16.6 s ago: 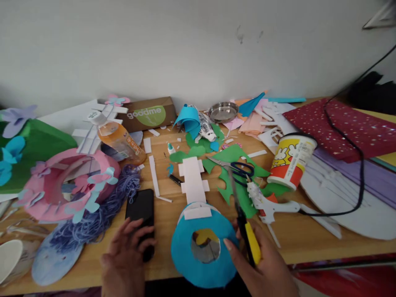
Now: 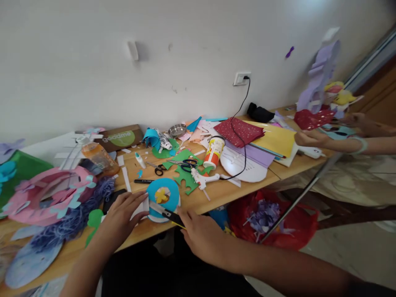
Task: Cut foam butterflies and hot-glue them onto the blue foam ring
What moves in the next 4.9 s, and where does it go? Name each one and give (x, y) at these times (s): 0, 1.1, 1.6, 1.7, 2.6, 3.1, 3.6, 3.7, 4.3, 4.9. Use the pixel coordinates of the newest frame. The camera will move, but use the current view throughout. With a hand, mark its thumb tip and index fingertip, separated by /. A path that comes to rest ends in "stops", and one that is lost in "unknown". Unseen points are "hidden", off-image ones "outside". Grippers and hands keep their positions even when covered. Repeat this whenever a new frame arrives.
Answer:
blue foam ring craft with white strip and green butterfly: (152, 198) (151, 202) (149, 205) (149, 205) (149, 204) (150, 204) (149, 206) (149, 205) (149, 206) (149, 213)
yellow and black utility knife: (173, 218) (173, 217) (170, 210) (170, 213) (166, 217) (170, 221) (164, 220) (163, 220) (166, 228) (203, 229)
left hand: (148, 211)/(149, 194) (147, 212)/(149, 199) (144, 213)/(149, 198) (145, 214)/(149, 198) (141, 212)/(149, 200) (142, 213)/(149, 200) (142, 215)/(150, 200) (142, 215)/(150, 201) (141, 213)/(148, 201) (142, 221)/(148, 204)
right hand: (186, 230)/(178, 209) (180, 226)/(173, 211) (182, 219)/(172, 206) (180, 221)/(172, 208) (178, 225)/(167, 212) (184, 230)/(172, 216) (173, 226)/(163, 212) (173, 228)/(163, 213) (178, 237)/(168, 222) (215, 241)/(205, 221)

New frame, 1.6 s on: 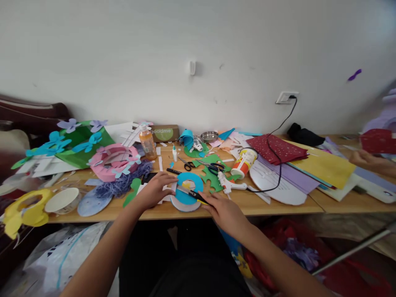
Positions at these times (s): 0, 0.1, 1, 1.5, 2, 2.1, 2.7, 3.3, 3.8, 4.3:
blue foam ring craft with white strip and green butterfly: (179, 186) (179, 187) (179, 186) (180, 186) (178, 188) (179, 187) (179, 187) (178, 193) (177, 196) (177, 196)
yellow and black utility knife: (197, 196) (196, 198) (193, 200) (195, 204) (190, 202) (190, 201) (192, 208) (225, 222) (236, 220) (233, 237)
left hand: (175, 192)/(180, 181) (175, 192)/(180, 181) (172, 190)/(180, 183) (173, 191)/(180, 183) (172, 193)/(180, 183) (172, 193)/(180, 184) (172, 191)/(179, 183) (172, 196)/(179, 185) (168, 178)/(169, 168) (179, 210)/(178, 210)
right hand: (206, 206)/(198, 193) (204, 208)/(198, 195) (202, 210)/(194, 196) (206, 216)/(197, 201) (197, 210)/(190, 195) (197, 211)/(190, 196) (201, 220)/(193, 204) (236, 236)/(228, 216) (243, 233)/(240, 213) (233, 240)/(231, 228)

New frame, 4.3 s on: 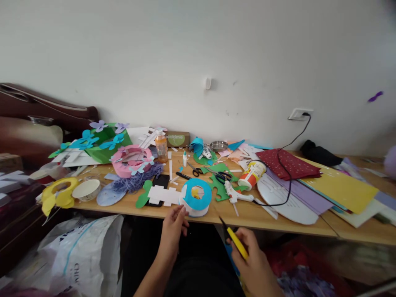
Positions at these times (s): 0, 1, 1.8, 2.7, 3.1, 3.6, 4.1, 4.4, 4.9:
blue foam ring craft with white strip and green butterfly: (185, 196) (180, 221) (183, 235) (189, 242) (182, 240) (183, 242) (190, 241) stops
yellow and black utility knife: (236, 241) (205, 252) (204, 262) (215, 274) (207, 269) (210, 271) (214, 271) stops
left hand: (187, 208)/(185, 209) (178, 245)/(180, 238) (181, 259)/(182, 252) (190, 265)/(190, 265) (185, 263)/(185, 258) (182, 257)/(184, 256) (190, 259)/(187, 264) (192, 257)/(190, 260) (190, 258)/(194, 255)
right hand: (236, 244)/(235, 233) (221, 271)/(207, 249) (217, 283)/(203, 257) (229, 296)/(215, 268) (221, 291)/(206, 265) (229, 294)/(208, 268) (229, 292)/(211, 266) (231, 290)/(212, 263) (232, 294)/(214, 264)

